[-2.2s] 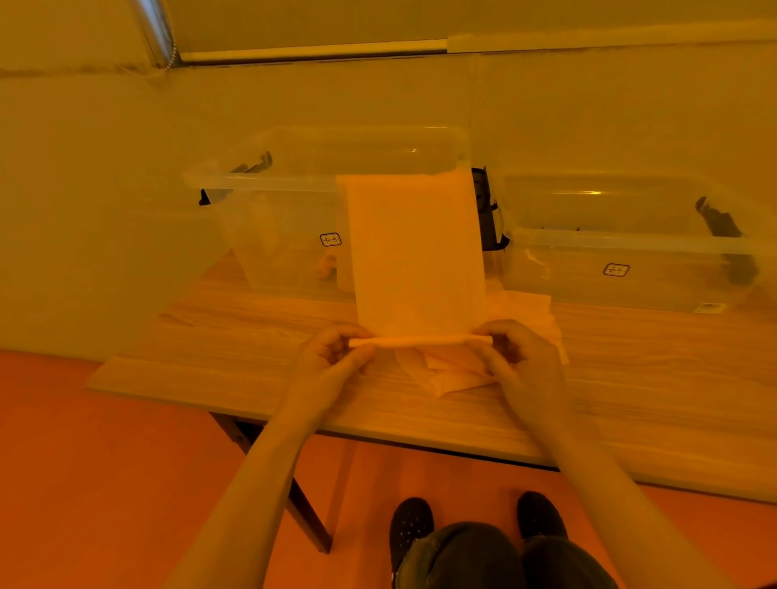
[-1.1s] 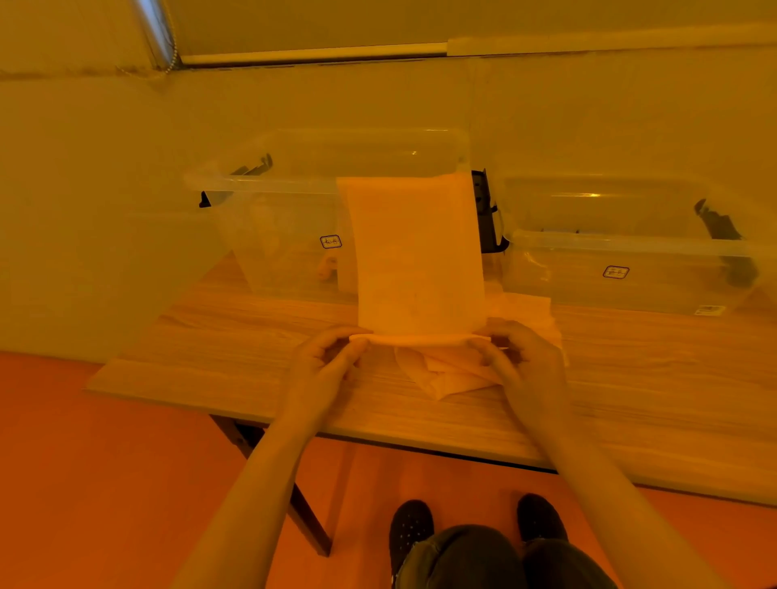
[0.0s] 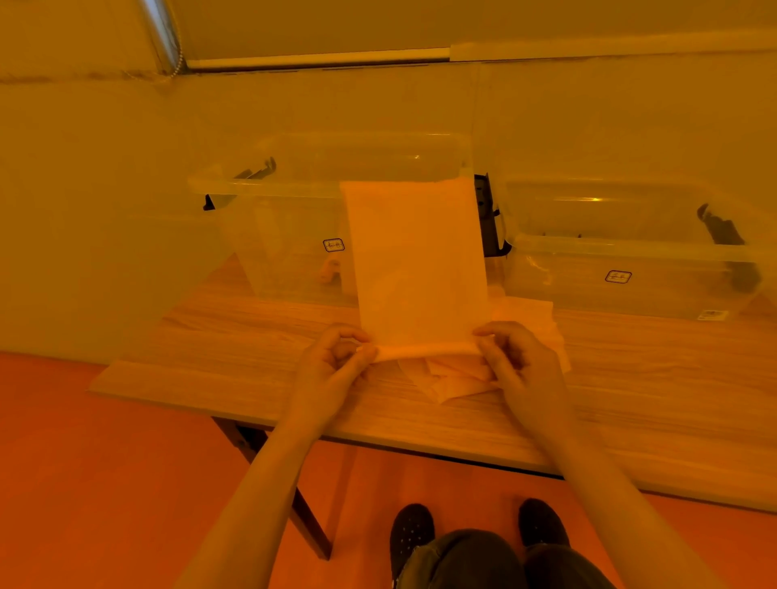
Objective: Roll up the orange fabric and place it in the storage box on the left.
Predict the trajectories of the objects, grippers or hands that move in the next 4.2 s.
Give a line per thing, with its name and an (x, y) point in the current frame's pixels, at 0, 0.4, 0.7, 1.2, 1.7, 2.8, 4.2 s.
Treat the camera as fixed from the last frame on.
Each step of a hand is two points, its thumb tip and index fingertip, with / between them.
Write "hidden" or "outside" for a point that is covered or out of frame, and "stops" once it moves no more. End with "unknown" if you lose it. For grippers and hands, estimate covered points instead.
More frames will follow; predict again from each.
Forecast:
left hand: (371, 347)/(372, 343) (374, 354)/(375, 340) (373, 345)/(373, 336) (368, 345)/(367, 339) (363, 342)/(362, 339) (357, 335)/(359, 334) (372, 348)/(374, 342)
right hand: (481, 339)/(474, 331) (472, 344)/(476, 341) (470, 345)/(476, 336) (468, 354)/(476, 328) (475, 352)/(466, 328) (470, 352)/(465, 333) (468, 355)/(465, 338)

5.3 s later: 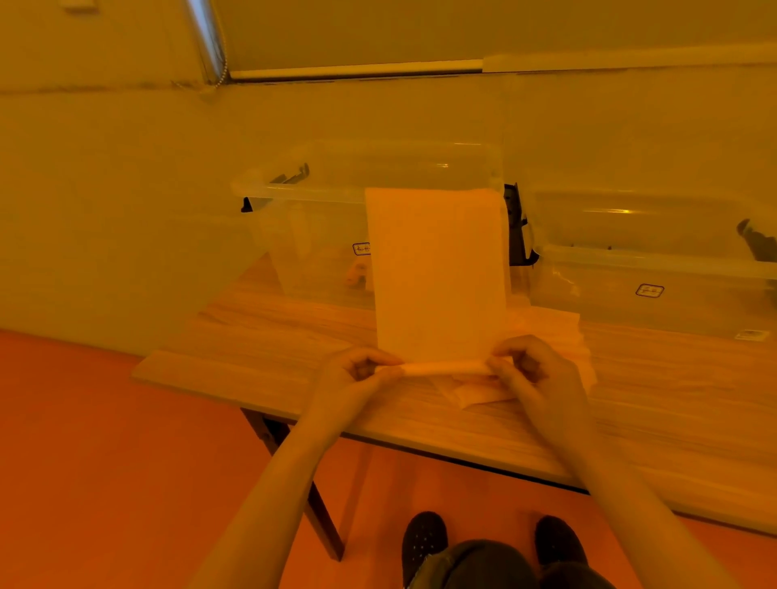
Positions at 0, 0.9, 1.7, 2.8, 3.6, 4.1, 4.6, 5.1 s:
left hand: (402, 367)/(400, 362) (398, 368)/(396, 365) (404, 366)/(405, 359) (403, 373)/(402, 353) (400, 367)/(405, 361) (405, 380)/(404, 364) (405, 384)/(411, 367) (406, 392)/(407, 377)
right hand: (488, 361)/(490, 353) (485, 365)/(486, 358) (482, 370)/(485, 355) (488, 361)/(493, 350) (489, 360)/(491, 346) (498, 375)/(493, 352) (502, 378)/(497, 363) (497, 383)/(499, 373)

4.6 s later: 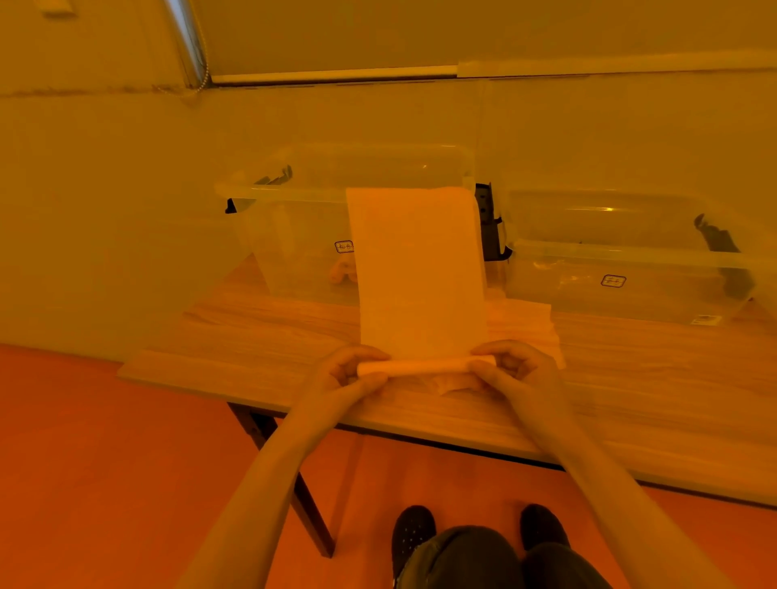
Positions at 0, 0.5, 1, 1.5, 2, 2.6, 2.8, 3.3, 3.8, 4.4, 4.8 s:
right hand: (475, 363)/(471, 350) (472, 369)/(473, 359) (471, 374)/(474, 349) (475, 375)/(477, 350) (471, 378)/(476, 355) (472, 374)/(475, 357) (473, 373)/(474, 358) (471, 376)/(475, 355) (471, 375)/(475, 358) (467, 381)/(467, 362) (464, 382)/(468, 360)

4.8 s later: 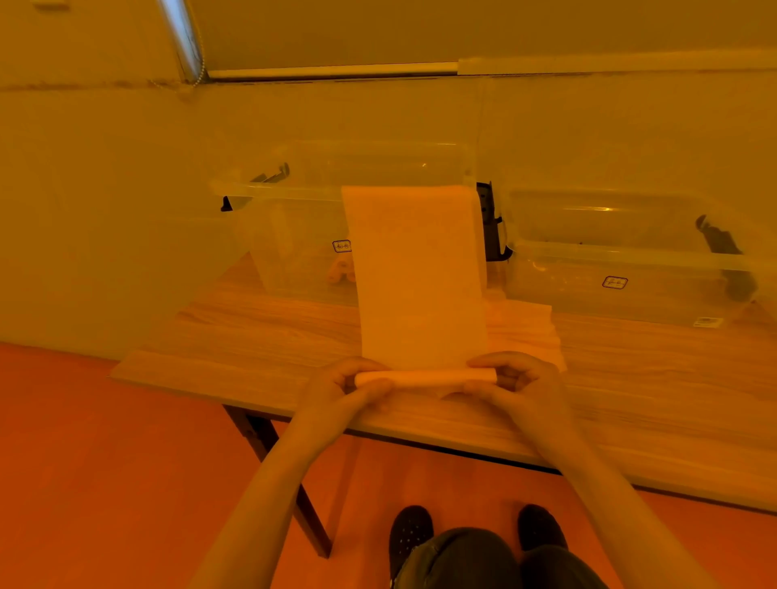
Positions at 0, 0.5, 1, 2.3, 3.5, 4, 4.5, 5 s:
orange fabric strip: (418, 291) (416, 294) (418, 292) (422, 354) (428, 341) stops
left hand: (392, 378)/(393, 371) (385, 375)/(393, 374) (387, 380)/(392, 379) (397, 384)/(389, 372) (388, 334)/(391, 327) (391, 341)/(395, 343) (392, 344)/(395, 344) (393, 348)/(392, 342)
right hand: (463, 385)/(468, 363) (463, 386)/(466, 366) (467, 385)/(468, 363) (469, 379)/(472, 363) (465, 353)/(479, 320) (466, 348)/(476, 332) (465, 358)/(476, 325) (466, 355)/(476, 325)

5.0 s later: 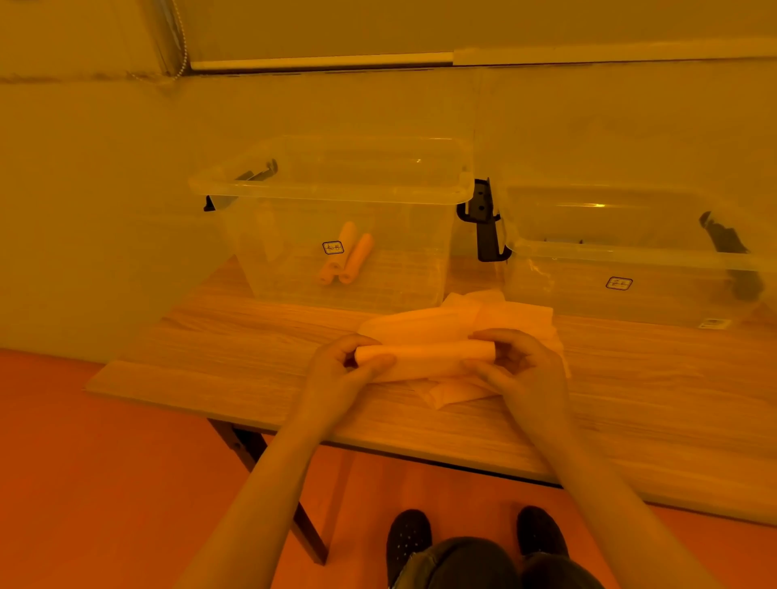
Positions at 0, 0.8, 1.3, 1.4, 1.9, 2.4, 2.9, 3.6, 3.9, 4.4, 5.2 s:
orange fabric strip: (425, 350) (422, 348) (426, 351) (427, 343) (443, 287) (434, 344) (434, 359) (436, 364) (437, 364) (439, 366) (432, 358)
left hand: (388, 355)/(386, 349) (388, 353)/(382, 339) (386, 346)/(385, 330) (386, 333)/(384, 316) (388, 235)/(387, 212) (391, 325)/(387, 299) (387, 335)/(381, 310) (390, 337)/(388, 321) (390, 337)/(388, 319) (394, 342)/(391, 327) (389, 336)/(388, 329)
right hand: (465, 363)/(475, 331) (466, 357)/(476, 331) (467, 358)/(478, 327) (469, 346)/(477, 317) (510, 232)/(518, 206) (481, 315)/(488, 297) (476, 344)/(487, 321) (481, 344)/(483, 328) (472, 352)/(481, 328) (478, 345)/(482, 327) (472, 354)/(479, 331)

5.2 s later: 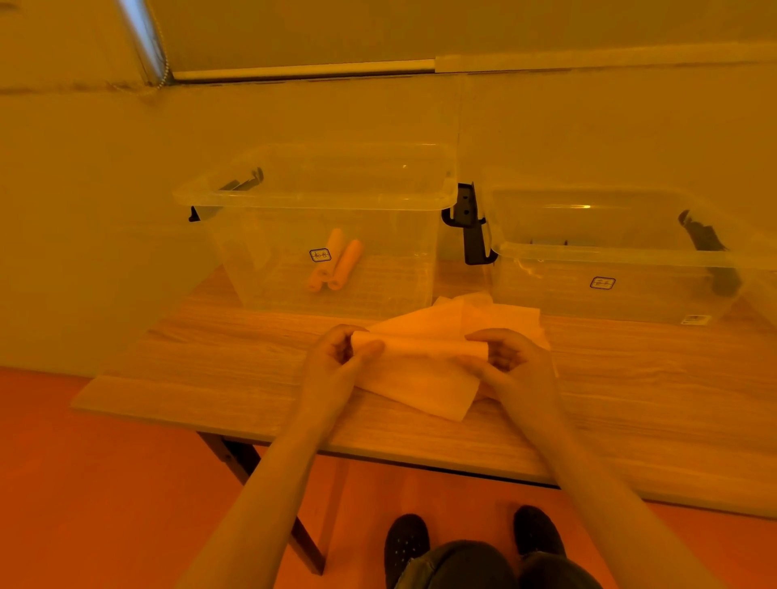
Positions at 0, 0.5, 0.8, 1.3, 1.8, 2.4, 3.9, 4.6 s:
orange fabric strip: (421, 363) (421, 361) (421, 365) (426, 362) (428, 357) (428, 355) (455, 349) (459, 347)
left hand: (378, 342)/(376, 336) (381, 345)/(375, 326) (378, 342)/(375, 349) (387, 356)/(380, 332) (383, 349)/(377, 323) (382, 350)/(379, 324) (412, 355)/(408, 327) (418, 345)/(412, 321)
right hand: (460, 358)/(466, 335) (462, 352)/(466, 340) (461, 356)/(472, 331) (470, 345)/(477, 329) (461, 352)/(475, 332) (463, 353)/(476, 333) (494, 353)/(495, 332) (503, 352)/(510, 327)

